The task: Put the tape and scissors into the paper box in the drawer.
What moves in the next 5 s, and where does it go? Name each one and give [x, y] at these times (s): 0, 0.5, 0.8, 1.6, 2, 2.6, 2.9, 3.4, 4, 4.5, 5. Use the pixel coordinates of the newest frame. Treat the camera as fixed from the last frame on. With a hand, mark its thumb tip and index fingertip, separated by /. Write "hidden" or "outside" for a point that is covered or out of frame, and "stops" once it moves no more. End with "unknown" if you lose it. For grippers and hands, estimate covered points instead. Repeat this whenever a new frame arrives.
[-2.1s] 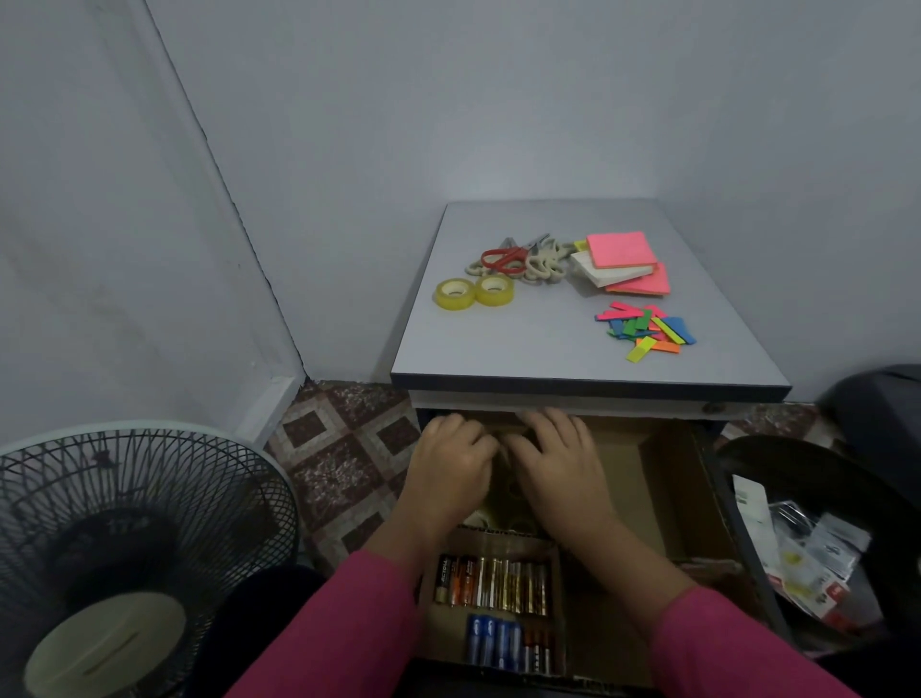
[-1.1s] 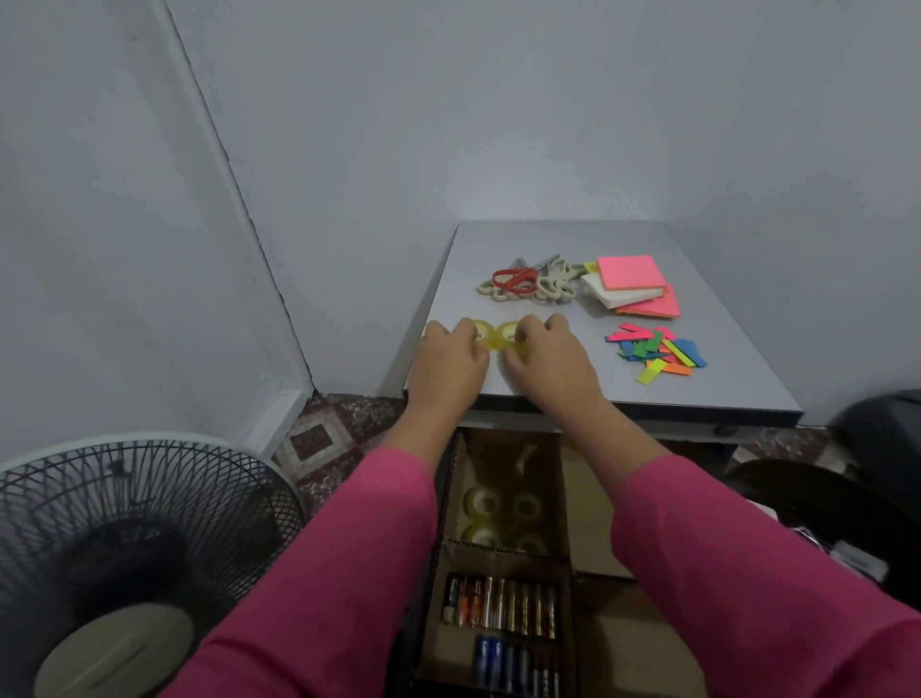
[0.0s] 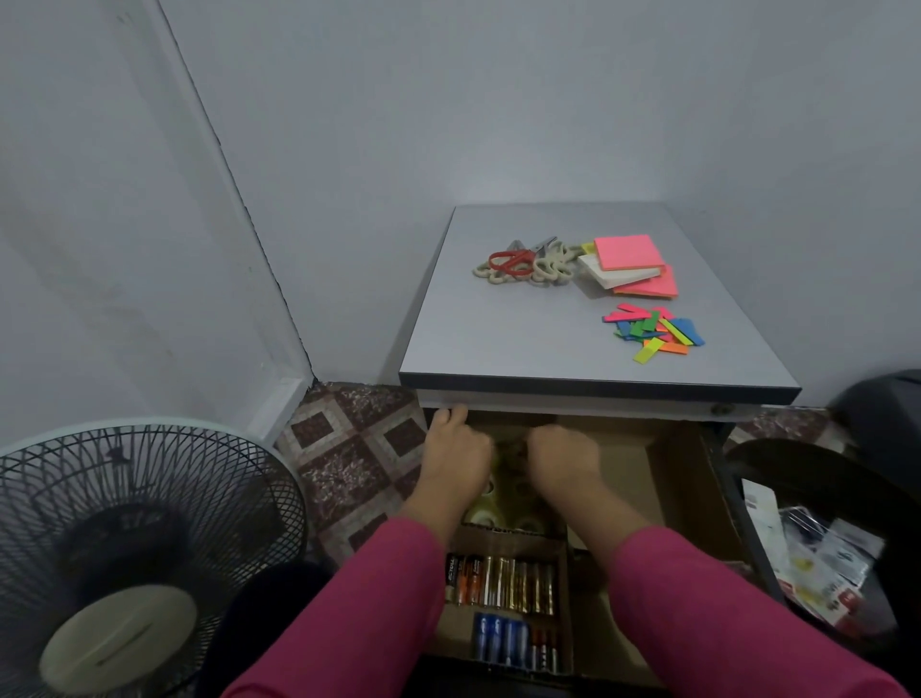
red-handled scissors: [515, 260] [515, 260] [515, 260] [515, 260] [515, 260] [515, 260] [515, 260] [515, 260] [516, 251] [511, 256] [513, 280]
left hand: [476, 456]/[473, 455] [474, 461]/[474, 456] [479, 462]/[479, 459] [476, 466]/[471, 471] [475, 464]/[472, 470] [486, 462]/[484, 467] [486, 399]/[502, 401] [497, 296]/[490, 266] [508, 259]/[513, 251] [502, 267]/[510, 255] [502, 293]/[507, 279]
right hand: [536, 457]/[535, 452] [538, 468]/[535, 451] [540, 466]/[533, 452] [545, 466]/[542, 452] [541, 468]/[540, 463] [539, 462]/[534, 458] [534, 409]/[527, 403] [528, 304]/[539, 263] [512, 272]/[515, 255] [512, 278]/[513, 256] [512, 307]/[510, 277]

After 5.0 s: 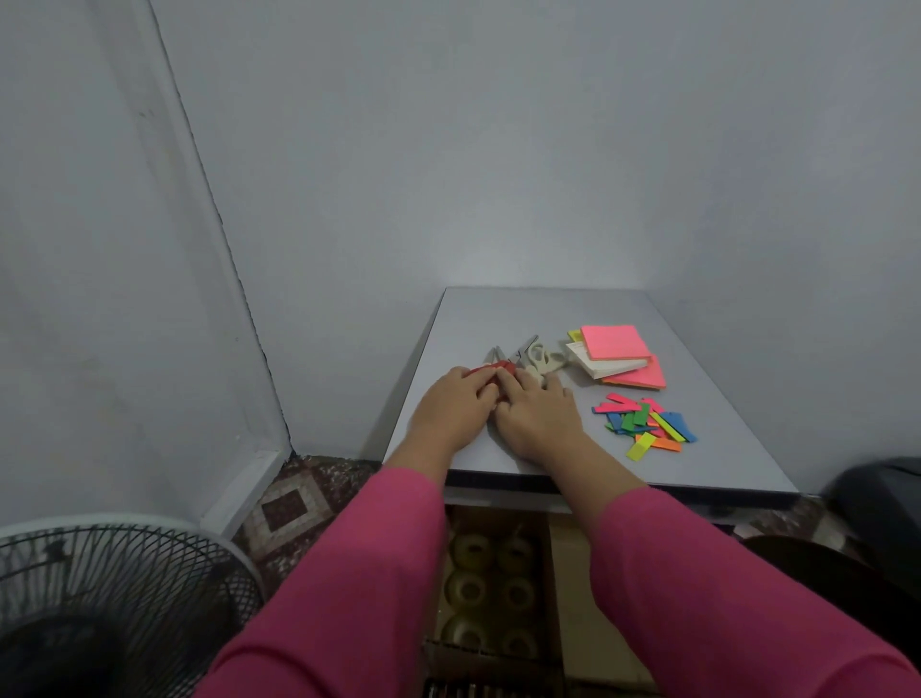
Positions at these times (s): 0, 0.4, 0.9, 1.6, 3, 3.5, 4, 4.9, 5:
red-handled scissors: [502, 367] [503, 403] [506, 409] [508, 404] hidden [575, 628] stops
cream-handled scissors: hidden hidden [542, 399] [554, 410] [657, 612] [652, 634] [641, 623] [623, 606] [620, 595]
cream-handled scissors: [544, 358] [550, 391] hidden hidden [553, 404] stops
left hand: [491, 380]/[496, 365] [499, 420]/[497, 399] [479, 394]/[473, 399] [469, 406]/[471, 415] [591, 623]/[594, 636] [571, 575]/[579, 558] [505, 558]/[517, 541] [511, 562]/[521, 539] [512, 562]/[522, 540]
right hand: [501, 394]/[499, 363] [509, 437]/[503, 398] [519, 420]/[547, 414] [526, 429]/[564, 438] [630, 640]/[657, 620] [629, 646]/[656, 664] [589, 633]/[589, 626] [620, 562]/[625, 568] [632, 554]/[637, 550]

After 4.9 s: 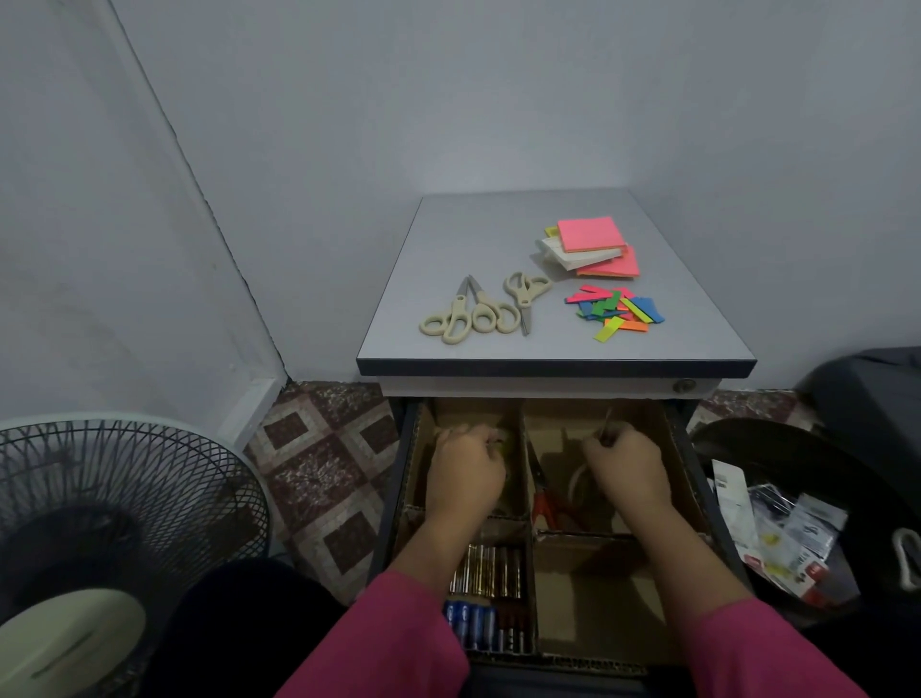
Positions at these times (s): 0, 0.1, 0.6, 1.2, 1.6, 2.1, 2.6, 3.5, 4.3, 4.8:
cream-handled scissors: [589, 472] [586, 464] [569, 480] [575, 484] [575, 484] [572, 486] [578, 492] stops
cream-handled scissors: [489, 308] [489, 308] [489, 308] [489, 308] [489, 308] [489, 308] [489, 308] [509, 311] [527, 364] [546, 466]
cream-handled scissors: [525, 296] [525, 296] [525, 296] [525, 296] [525, 296] [525, 296] [525, 296] [522, 293] [569, 343] [606, 452]
left hand: [487, 442]/[497, 424] [488, 443]/[497, 425] [490, 443]/[499, 426] [490, 443]/[499, 427] [491, 444]/[500, 428] [490, 444]/[499, 427] [491, 424]/[501, 410] [471, 310]/[476, 312] [512, 366]/[505, 386] [529, 465]/[522, 476]
right hand: [588, 438]/[593, 443] [600, 431]/[604, 427] [583, 497]/[582, 486] [591, 502]/[599, 494] [575, 493]/[599, 470] [586, 489]/[598, 470] [572, 421]/[568, 416] [539, 315]/[547, 314] [593, 397]/[592, 409] [630, 491]/[630, 500]

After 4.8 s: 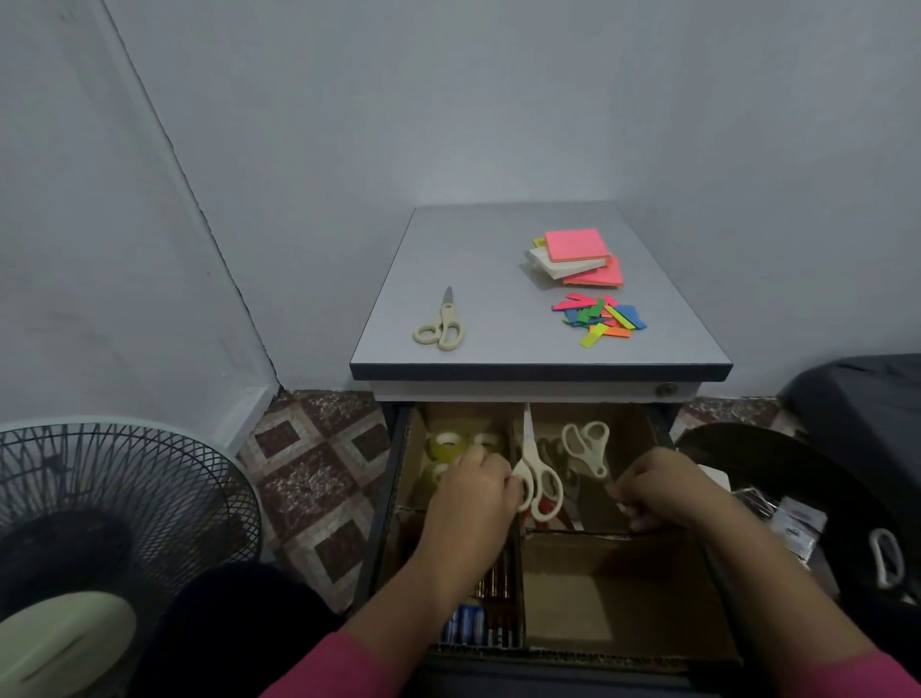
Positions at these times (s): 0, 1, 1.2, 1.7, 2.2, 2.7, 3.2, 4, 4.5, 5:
cream-handled scissors: [534, 468] [581, 496] [587, 500] [598, 494] hidden hidden hidden hidden [599, 503] [599, 503]
cream-handled scissors: [591, 455] [591, 460] [590, 457] [598, 455] [587, 459] [584, 459] [586, 461] [588, 459] [606, 475] [606, 475]
left hand: [516, 466]/[510, 477] [554, 476]/[553, 476] [564, 475]/[556, 481] [574, 488]/[572, 488] [549, 448]/[552, 446] [548, 447]/[553, 446] [546, 447]/[552, 444] [547, 448]/[553, 444] [522, 396]/[526, 385] [410, 329]/[418, 339]
right hand: [615, 492]/[615, 500] [610, 478]/[603, 481] [619, 478]/[610, 480] [625, 468]/[620, 475] [608, 482]/[599, 478] [612, 469]/[604, 447] [607, 473]/[599, 463] [595, 477]/[593, 477] [575, 406]/[574, 398] [581, 344]/[578, 348]

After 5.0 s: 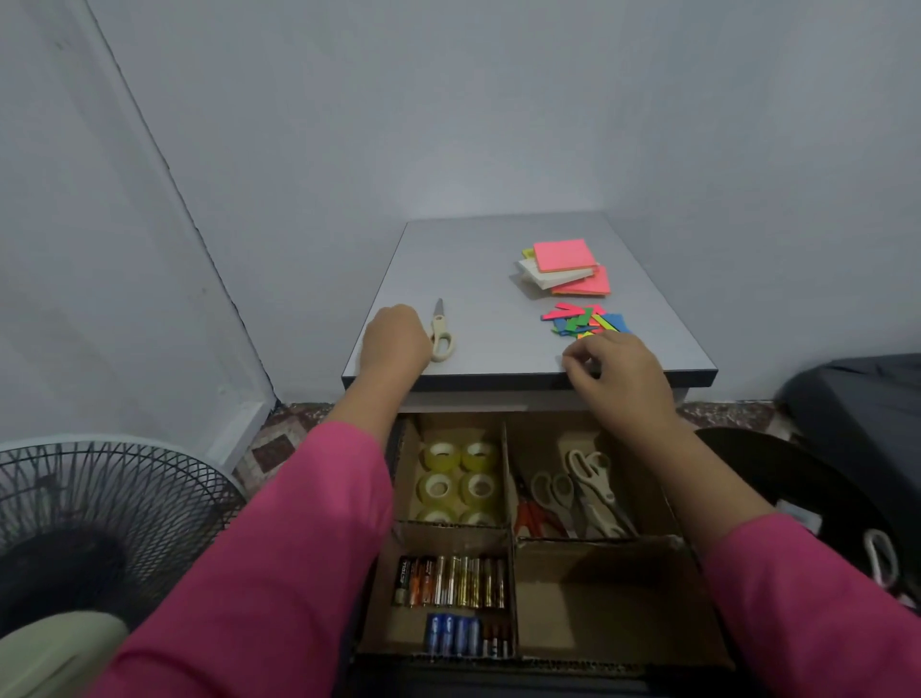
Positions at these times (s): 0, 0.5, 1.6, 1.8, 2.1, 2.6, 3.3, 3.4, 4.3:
cream-handled scissors: [439, 332] [515, 411] [585, 530] [583, 530] [585, 528] [554, 487] [591, 525] stops
left hand: [402, 341]/[410, 351] [490, 414]/[495, 425] [597, 508]/[573, 510] [575, 513]/[564, 507] [570, 515]/[585, 491] [581, 517]/[589, 503] [588, 495]/[581, 503] [584, 495]/[581, 500] [561, 512]/[569, 482]
right hand: [569, 353]/[567, 357] [589, 399]/[587, 393] [606, 451]/[602, 450] stops

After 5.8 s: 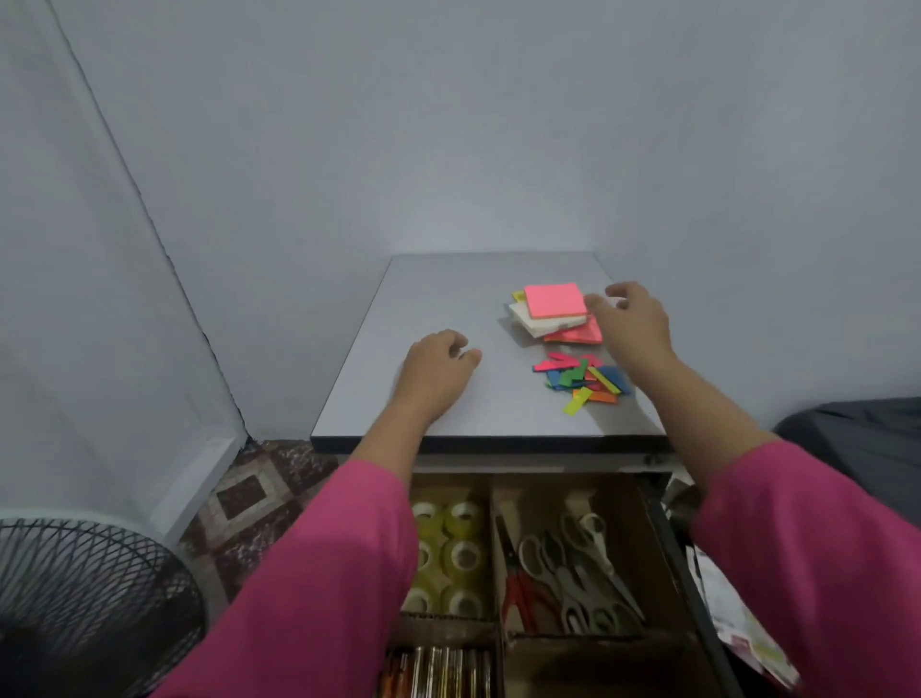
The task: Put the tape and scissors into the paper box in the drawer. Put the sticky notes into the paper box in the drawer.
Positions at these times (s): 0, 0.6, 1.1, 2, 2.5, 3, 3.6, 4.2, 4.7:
pink sticky note pad: [554, 299] [536, 297] [474, 323] [512, 309] [533, 336] [538, 348] [622, 638] outside outside
white sticky note pad: [544, 322] [533, 321] [483, 350] [485, 365] [482, 368] [493, 362] [551, 680] outside outside
stack of yellow and pink sticky note pads: [571, 332] [558, 330] [510, 350] [488, 368] stops
left hand: [474, 348]/[465, 339] [467, 331]/[468, 335] [418, 312]/[418, 305] [428, 310]/[438, 320] [459, 355]/[444, 364] [465, 339]/[464, 358] [533, 634]/[530, 625] [554, 674]/[553, 645] outside
right hand: [591, 291]/[605, 288] [525, 285]/[555, 298] [460, 317]/[484, 321] [524, 277]/[524, 274] [549, 302]/[547, 301] [545, 354]/[538, 340] [636, 623]/[616, 574] [620, 680]/[583, 660] outside

